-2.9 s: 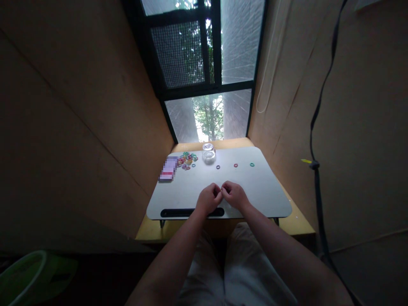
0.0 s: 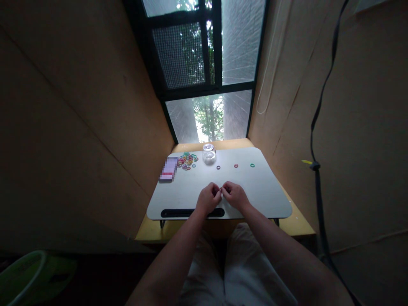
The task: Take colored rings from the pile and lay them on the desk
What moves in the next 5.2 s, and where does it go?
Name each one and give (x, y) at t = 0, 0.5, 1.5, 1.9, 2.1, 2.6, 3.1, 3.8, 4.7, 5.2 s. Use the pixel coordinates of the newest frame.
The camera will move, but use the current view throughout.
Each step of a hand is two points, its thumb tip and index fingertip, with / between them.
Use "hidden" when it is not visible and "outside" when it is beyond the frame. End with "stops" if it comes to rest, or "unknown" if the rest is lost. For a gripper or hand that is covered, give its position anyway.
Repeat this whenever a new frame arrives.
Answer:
right hand: (223, 189)/(224, 191) (222, 188)/(223, 192) (224, 190)/(222, 190) (224, 191)/(221, 191) (223, 191)/(221, 192) (222, 194)/(222, 196) (223, 193)/(223, 194) (231, 188)/(229, 191) (221, 190)/(222, 192) (223, 190)/(224, 194)

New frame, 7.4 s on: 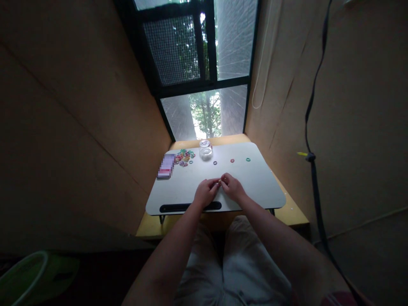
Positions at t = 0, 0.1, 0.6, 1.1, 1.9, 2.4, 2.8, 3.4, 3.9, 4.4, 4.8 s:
left hand: (218, 185)/(222, 180) (219, 185)/(221, 182) (217, 184)/(216, 186) (217, 184)/(217, 185) (214, 173)/(214, 172) (215, 173)/(215, 173) (215, 173)/(215, 172) (218, 179)/(219, 180) (217, 181)/(219, 182) stops
right hand: (222, 182)/(222, 181) (221, 182)/(221, 182) (220, 184)/(221, 185) (221, 183)/(221, 184) (221, 182)/(218, 175) (219, 183)/(218, 172) (219, 183)/(218, 172) (221, 180)/(220, 179) (221, 181)/(221, 182) stops

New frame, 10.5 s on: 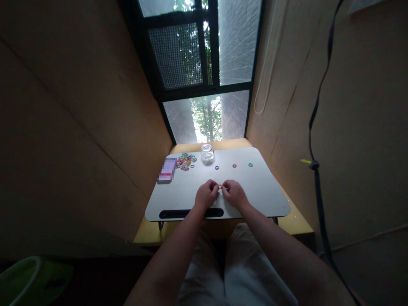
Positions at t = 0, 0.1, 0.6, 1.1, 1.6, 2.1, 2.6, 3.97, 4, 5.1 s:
blue ring: (192, 167) (192, 167) (192, 167) (192, 167) (192, 167) (192, 167) (192, 167) (192, 167) (192, 167) (199, 181)
left hand: (217, 186)/(217, 188) (217, 186)/(217, 188) (217, 186)/(217, 188) (217, 187)/(217, 185) (218, 187)/(218, 186) (217, 180)/(216, 182) (215, 179)/(217, 177) (208, 178)/(202, 169) (207, 177)/(201, 169) (198, 183)/(201, 181)
right hand: (224, 187)/(223, 189) (224, 187)/(224, 189) (223, 187)/(223, 189) (225, 185)/(225, 187) (225, 186)/(225, 188) (228, 186)/(225, 184) (227, 187)/(222, 180) (228, 188)/(224, 180) stops

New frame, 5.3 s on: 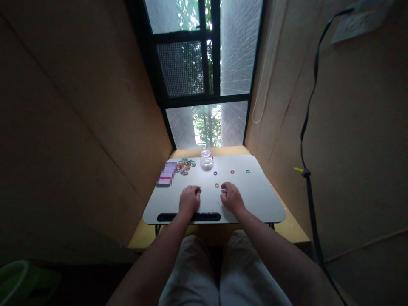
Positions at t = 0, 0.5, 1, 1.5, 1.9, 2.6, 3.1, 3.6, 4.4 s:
blue ring: (200, 190) (200, 192) (201, 193) (213, 191) (218, 194) stops
left hand: (198, 192)/(200, 189) (199, 192)/(199, 192) (201, 195)/(201, 195) (211, 189)/(212, 191) (215, 193)/(216, 193) (218, 195)/(220, 192) stops
right hand: (226, 194)/(222, 189) (225, 193)/(222, 189) (224, 193)/(221, 191) (223, 192)/(221, 194) (221, 195)/(221, 197) (222, 193)/(222, 195) (222, 193)/(223, 196) stops

